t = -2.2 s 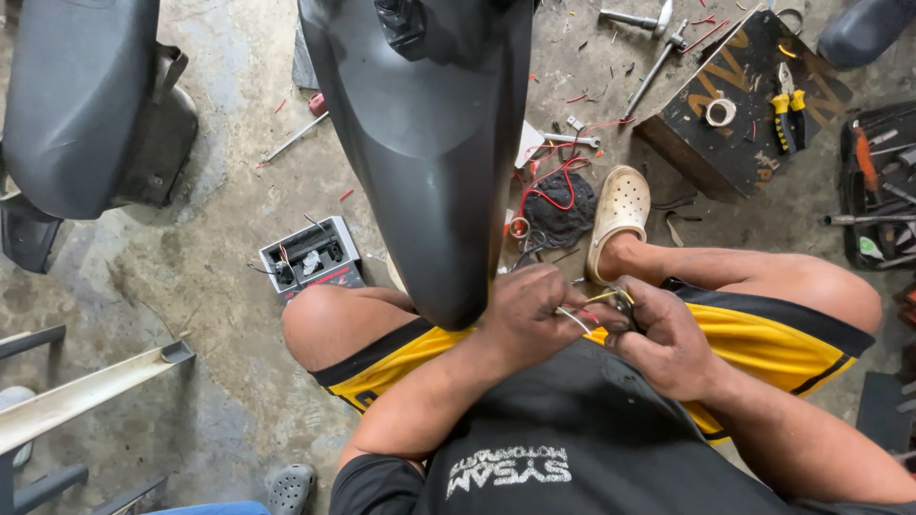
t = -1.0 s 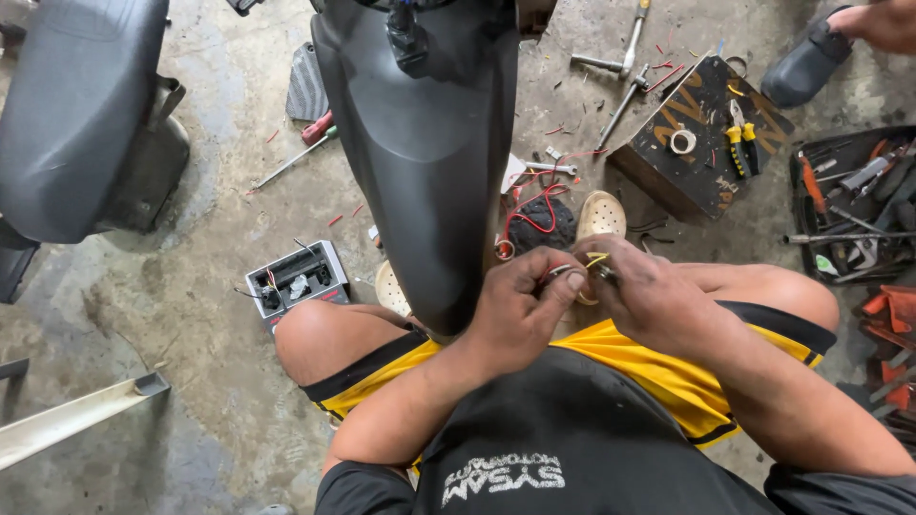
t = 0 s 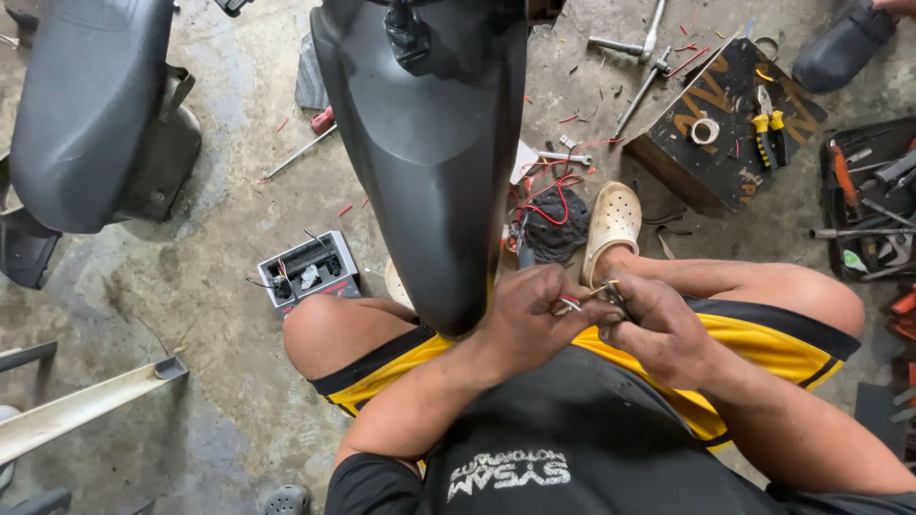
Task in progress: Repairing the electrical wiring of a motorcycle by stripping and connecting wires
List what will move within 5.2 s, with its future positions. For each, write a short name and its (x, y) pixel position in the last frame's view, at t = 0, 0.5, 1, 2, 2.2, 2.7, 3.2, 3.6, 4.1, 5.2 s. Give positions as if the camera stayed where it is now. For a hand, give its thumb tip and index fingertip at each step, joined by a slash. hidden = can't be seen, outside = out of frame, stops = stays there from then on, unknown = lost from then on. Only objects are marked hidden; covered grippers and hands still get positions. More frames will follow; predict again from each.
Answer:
bundle of red, yellow and white wires: (575, 302) (576, 250) (613, 252) (622, 212) (631, 215) (593, 219) (591, 231) (585, 220) (590, 224) (581, 266)
red-handled wire cutters: (614, 296) (752, 261) (679, 246) (640, 301) (648, 236) (606, 236) (605, 243) (615, 226) (616, 241) (600, 279)
left hand: (610, 301)/(584, 294) (614, 292)/(597, 229) (627, 291)/(637, 228) (613, 231)/(607, 231) (620, 226)/(616, 228) (589, 228)/(585, 228) (586, 240)/(582, 241) (580, 233)/(578, 237) (588, 242)/(582, 243) (585, 274)/(577, 276)
right hand: (604, 326)/(620, 325) (711, 268)/(704, 248) (641, 241)/(646, 239) (618, 314)/(612, 320) (633, 251)/(630, 222) (605, 249)/(612, 230) (592, 246)/(582, 230) (607, 245)/(600, 219) (607, 260)/(601, 246) (596, 312)/(592, 298)

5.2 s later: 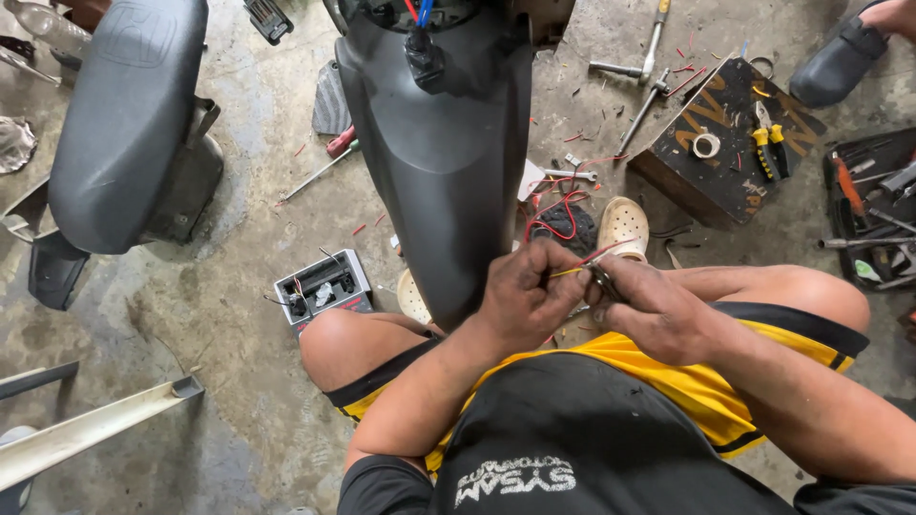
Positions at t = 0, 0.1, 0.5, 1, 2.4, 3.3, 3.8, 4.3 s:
bundle of red, yellow and white wires: (584, 265) (585, 266) (592, 303) (571, 248) (603, 234) (578, 230) (593, 204) (616, 218)
red-handled wire cutters: (604, 282) (605, 283) (618, 296) (850, 272) (653, 231) (650, 219) (633, 348) (633, 230)
left hand: (588, 273)/(581, 275) (588, 277)/(581, 278) (602, 294)/(582, 286) (578, 272)/(574, 246) (589, 247)/(591, 246) (581, 241)/(574, 228) (588, 218)/(583, 216) (612, 228)/(611, 219)
right hand: (601, 314)/(597, 300) (604, 316)/(598, 309) (624, 324)/(610, 304) (831, 228)/(823, 191) (600, 238)/(610, 247) (596, 220)/(596, 217) (624, 348)/(600, 354) (621, 250)/(634, 239)

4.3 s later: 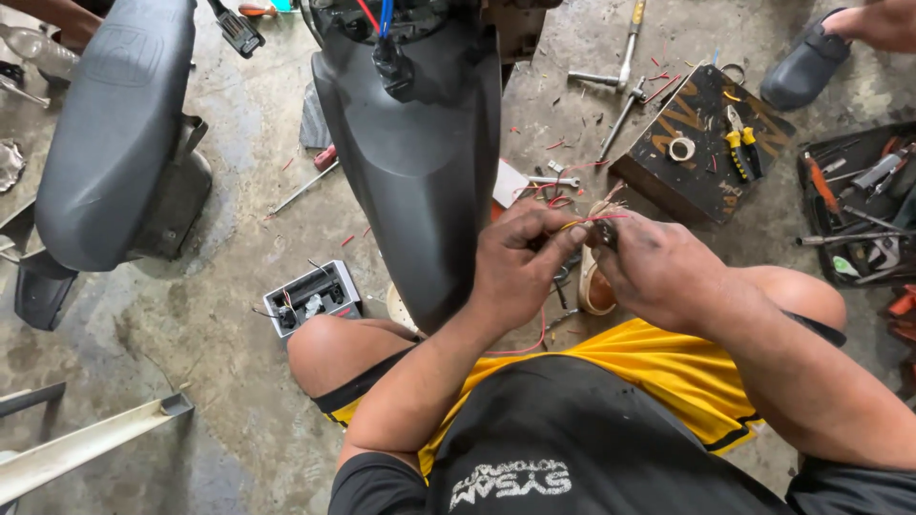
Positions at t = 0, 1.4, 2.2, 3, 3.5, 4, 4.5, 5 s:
bundle of red, yellow and white wires: (584, 220) (572, 245) (556, 308) (574, 216) (546, 225) (576, 218) (558, 218) (543, 234)
red-handled wire cutters: (605, 232) (593, 264) (656, 274) (657, 191) (668, 196) (626, 276) (570, 234) (563, 251)
left hand: (581, 229)/(579, 221) (570, 247)/(571, 246) (583, 292)/(545, 291) (561, 246)/(574, 200) (554, 240)/(562, 230) (583, 231)/(586, 230) (564, 225)/(560, 222) (555, 239)/(549, 241)
right hand: (595, 251)/(607, 241) (585, 297)/(587, 298) (645, 297)/(629, 269) (602, 202)/(598, 199) (604, 213)/(609, 195) (605, 289)/(604, 285) (579, 247)/(578, 235) (570, 284)/(567, 269)

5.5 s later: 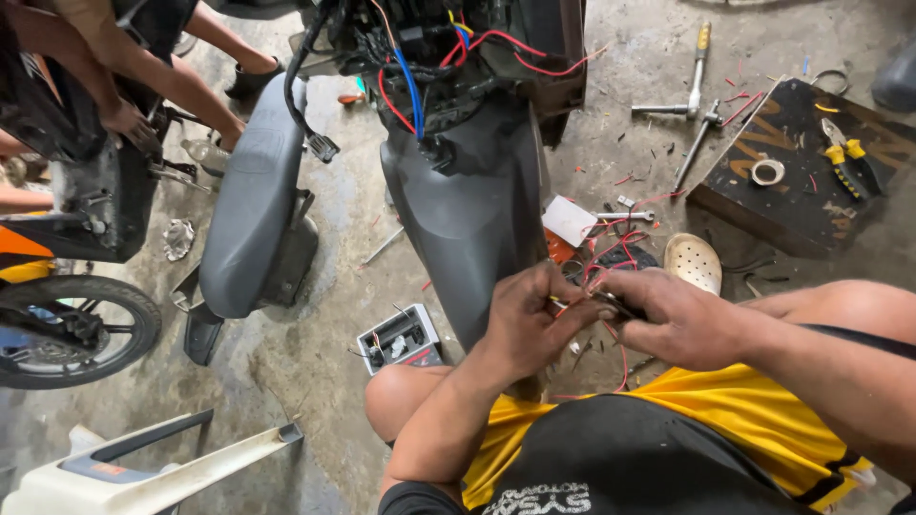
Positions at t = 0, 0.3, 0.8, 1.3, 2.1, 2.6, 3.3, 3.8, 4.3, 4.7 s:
bundle of red, yellow and white wires: (570, 300) (572, 292) (584, 256) (506, 257) (525, 256) (538, 297) (542, 275) (511, 229) (512, 245) (548, 261)
red-handled wire cutters: (614, 303) (612, 298) (619, 253) (599, 258) (563, 267) (596, 292) (683, 252) (650, 205) (646, 207) (578, 267)
left hand: (604, 304)/(575, 296) (603, 298)/(568, 294) (594, 276)/(588, 275) (536, 265)/(538, 261) (541, 274)/(541, 276) (567, 311)/(548, 296) (576, 286)/(539, 290) (535, 250)/(532, 233) (532, 252)/(536, 243) (541, 274)/(548, 271)
right hand: (625, 331)/(610, 319) (616, 322)/(598, 306) (621, 267)/(605, 249) (636, 346)/(632, 334) (571, 283)/(563, 260) (608, 323)/(604, 312) (646, 265)/(650, 252) (626, 201)/(603, 195) (621, 238)/(627, 221) (575, 279)/(563, 255)

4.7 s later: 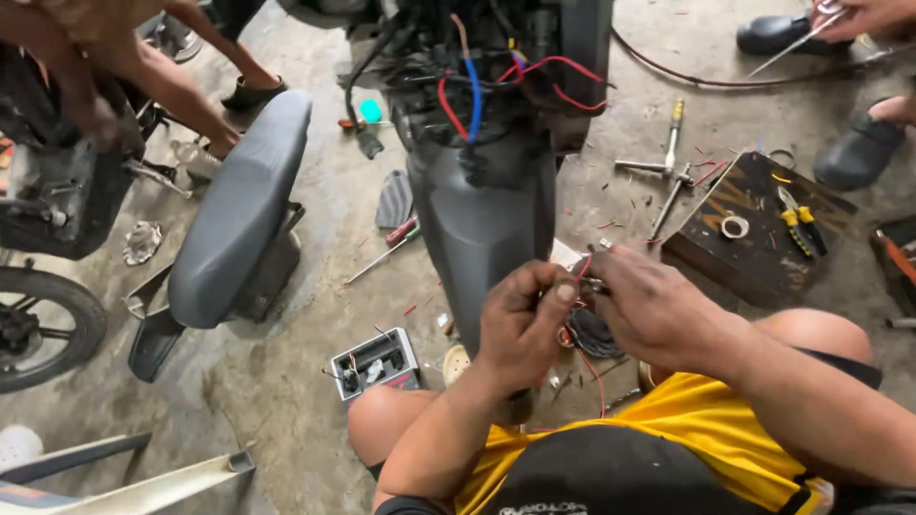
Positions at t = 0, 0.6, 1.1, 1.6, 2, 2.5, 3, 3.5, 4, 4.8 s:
bundle of red, yellow and white wires: (575, 275) (587, 274) (589, 297) (585, 313) (587, 307) (587, 293) (587, 288) (583, 285) (591, 285) (595, 296)
red-handled wire cutters: (595, 288) (603, 292) (611, 321) (615, 319) (619, 317) (615, 306) (618, 297) (640, 264) (639, 266) (615, 294)
left hand: (569, 286)/(574, 285) (590, 282)/(586, 291) (605, 316)/(585, 310) (616, 315)/(570, 328) (614, 314)/(573, 321) (611, 304)/(567, 311) (614, 311)/(576, 286) (541, 278)/(599, 262) (583, 297)/(598, 267) (608, 306)/(605, 294)
right hand: (591, 299)/(581, 274) (610, 316)/(614, 297) (616, 346)/(621, 339) (621, 342)/(620, 331) (619, 335)/(622, 327) (611, 331)/(613, 323) (617, 316)/(608, 305) (634, 293)/(632, 287) (632, 293)/(628, 290) (622, 300)/(601, 278)

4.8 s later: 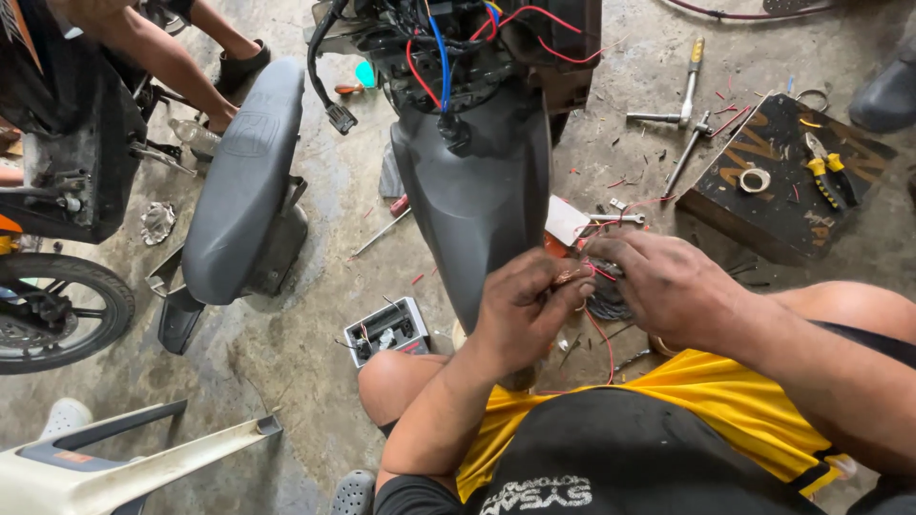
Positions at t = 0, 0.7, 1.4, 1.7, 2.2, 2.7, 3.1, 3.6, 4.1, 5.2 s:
bundle of red, yellow and white wires: (578, 273) (578, 274) (574, 291) (574, 273) (570, 234) (577, 235) (581, 232) (578, 257) (567, 263) (589, 241)
red-handled wire cutters: (605, 267) (618, 257) (623, 292) (662, 244) (671, 216) (601, 238) (608, 227) (614, 252) (609, 275) (666, 211)
left hand: (592, 284)/(588, 271) (584, 287)/(581, 282) (599, 290)/(566, 297) (602, 278)/(571, 267) (566, 231)/(573, 212) (576, 243)/(575, 243) (580, 246)/(578, 244) (584, 270)/(571, 271) (600, 279)/(553, 286) (583, 255)/(593, 240)
right hand: (613, 273)/(591, 251) (627, 273)/(620, 267) (629, 316)/(625, 304) (639, 267)/(644, 264) (652, 216)/(641, 242) (594, 248)/(600, 233) (611, 250)/(613, 240) (621, 273)/(591, 249) (624, 304)/(612, 293) (630, 230)/(618, 216)

